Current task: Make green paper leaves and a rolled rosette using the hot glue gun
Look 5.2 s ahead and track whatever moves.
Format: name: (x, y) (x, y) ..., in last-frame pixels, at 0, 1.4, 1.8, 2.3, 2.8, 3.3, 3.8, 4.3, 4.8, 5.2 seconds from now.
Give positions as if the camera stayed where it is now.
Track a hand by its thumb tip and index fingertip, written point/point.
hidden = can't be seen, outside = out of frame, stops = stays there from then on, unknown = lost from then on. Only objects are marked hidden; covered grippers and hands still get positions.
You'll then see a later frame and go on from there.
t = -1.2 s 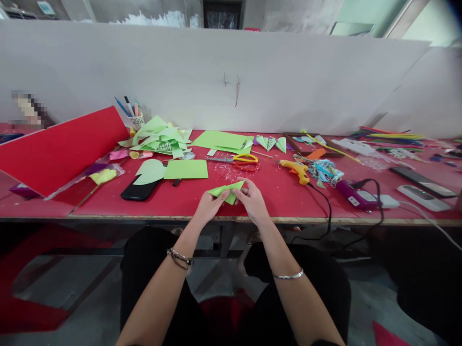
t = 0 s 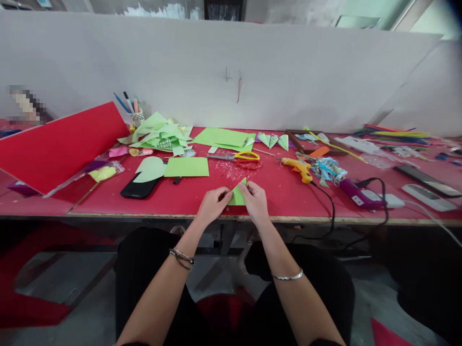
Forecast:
small folded green paper triangle: (238, 194) (227, 187) (223, 180) (230, 168) (231, 168) (234, 169) (232, 169) stops
left hand: (234, 193)/(232, 200) (226, 185)/(222, 198) (222, 178)/(221, 191) (225, 161)/(233, 172) (223, 165)/(231, 166) (224, 165)/(227, 165) (222, 169)/(226, 165) (225, 171)/(232, 166) (228, 176)/(228, 185) (229, 174)/(228, 177)
right hand: (240, 185)/(244, 195) (231, 191)/(235, 208) (227, 189)/(228, 172) (230, 179)/(230, 169) (238, 170)/(235, 161) (273, 150)/(257, 169) (266, 152)/(252, 166) (229, 178)/(232, 156) (233, 175)/(231, 172) (233, 173)/(234, 165)

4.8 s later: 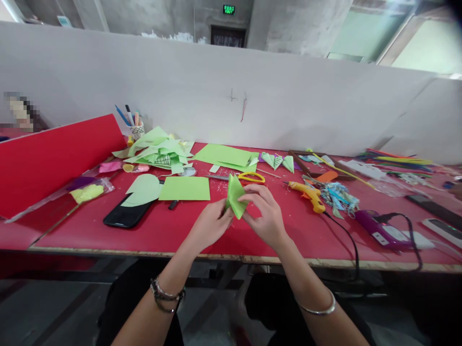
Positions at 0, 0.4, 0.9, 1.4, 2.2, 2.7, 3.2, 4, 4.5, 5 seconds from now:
small folded green paper triangle: (235, 196) (238, 199) (240, 204) (243, 201) (243, 197) (241, 203) (241, 210) (243, 204) (247, 203) (248, 201)
left hand: (236, 208)/(235, 219) (237, 206)/(235, 209) (235, 206)/(232, 204) (241, 204)/(238, 204) (239, 207)/(236, 218) (241, 209)/(234, 221) (239, 210)/(230, 226) (241, 223)/(254, 226) (250, 217)/(251, 236) (250, 214)/(248, 230)
right hand: (242, 207)/(239, 204) (242, 205)/(244, 196) (239, 209)/(236, 203) (241, 205)/(243, 206) (247, 202)/(247, 204) (246, 204)/(251, 212) (251, 210)/(240, 205) (247, 205)/(250, 208) (246, 207)/(245, 207) (245, 204)/(250, 216)

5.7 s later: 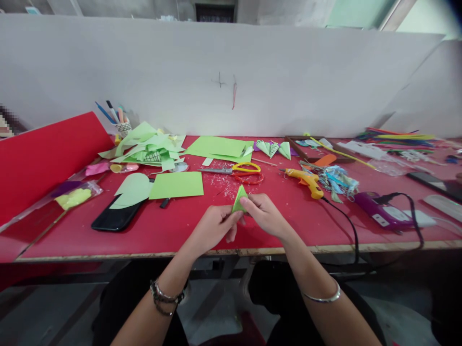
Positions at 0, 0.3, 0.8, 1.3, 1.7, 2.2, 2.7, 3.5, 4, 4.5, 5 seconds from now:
small folded green paper triangle: (240, 198) (237, 197) (239, 191) (236, 193) (235, 194) (224, 206) (221, 196) (218, 182) stops
rectangular green paper sheet: (177, 185) (177, 185) (177, 185) (177, 185) (177, 185) (177, 185) (179, 185) (204, 197) (235, 220) stops
left hand: (243, 213)/(240, 230) (240, 210)/(247, 222) (234, 203)/(234, 215) (231, 203)/(228, 215) (228, 205)/(223, 217) (215, 211)/(212, 219) (168, 202)/(167, 178) (190, 208)/(187, 182) (232, 229)/(235, 222) (223, 224)/(229, 211) (226, 235)/(225, 204)
right hand: (238, 199)/(242, 221) (239, 206)/(244, 221) (240, 201)/(243, 216) (234, 206)/(237, 216) (234, 204)/(238, 219) (219, 205)/(213, 206) (203, 193)/(198, 179) (225, 191)/(217, 197) (250, 231)/(244, 236) (232, 217)/(239, 220) (232, 210)/(238, 215)

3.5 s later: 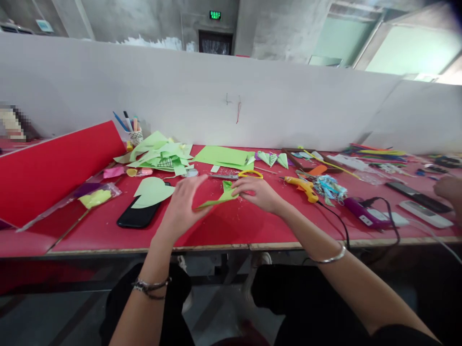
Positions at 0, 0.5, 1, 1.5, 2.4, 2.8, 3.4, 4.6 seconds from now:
rectangular green paper sheet: (221, 197) (246, 219) (243, 221) (242, 219) (242, 219) (243, 218) (243, 219) (247, 215)
left hand: (213, 205)/(211, 183) (247, 224)/(247, 220) (237, 221)/(240, 211) (240, 231)/(237, 205) (239, 235)/(240, 209) (239, 236)/(240, 213) (234, 241)/(241, 219) (231, 241)/(240, 217)
right hand: (240, 191)/(233, 197) (261, 226)/(255, 232) (244, 215)/(249, 219) (242, 210)/(247, 216) (244, 209)/(247, 214) (244, 209)/(248, 214) (244, 209)/(248, 214) (271, 225)/(262, 220)

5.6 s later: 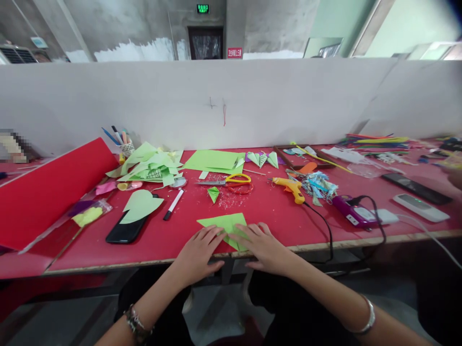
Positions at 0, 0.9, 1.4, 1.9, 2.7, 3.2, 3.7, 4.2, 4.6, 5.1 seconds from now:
rectangular green paper sheet: (227, 228) (227, 236) (225, 238) (223, 232) stops
left hand: (222, 261)/(228, 234) (219, 253)/(228, 246) (211, 253)/(214, 245) (212, 243)/(210, 244) (210, 237)/(202, 243) (212, 243)/(215, 230) (223, 268)/(226, 240) (199, 266)/(206, 240) (197, 266)/(205, 240) (199, 261)/(207, 240)
right hand: (246, 263)/(230, 235) (233, 253)/(225, 242) (236, 250)/(229, 245) (230, 241)/(231, 240) (230, 235)/(241, 241) (230, 235)/(237, 239) (230, 235)/(234, 237) (231, 235)/(231, 230) (212, 259)/(206, 242) (247, 251)/(241, 243)

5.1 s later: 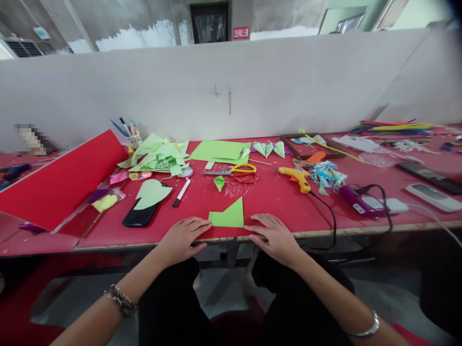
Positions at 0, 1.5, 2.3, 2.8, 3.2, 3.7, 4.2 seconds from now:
rectangular green paper sheet: (229, 216) (234, 228) (227, 233) (227, 236) (231, 218) (236, 214) (237, 213)
left hand: (206, 243)/(213, 225) (223, 225)/(214, 231) (207, 226)/(209, 230) (198, 202)/(214, 201) (216, 210)/(215, 198) (216, 208)/(218, 202) (226, 209)/(231, 203)
right hand: (251, 235)/(245, 228) (238, 222)/(237, 228) (236, 223)/(235, 223) (243, 213)/(236, 218) (238, 210)/(233, 209) (240, 194)/(248, 204) (238, 198)/(238, 192)

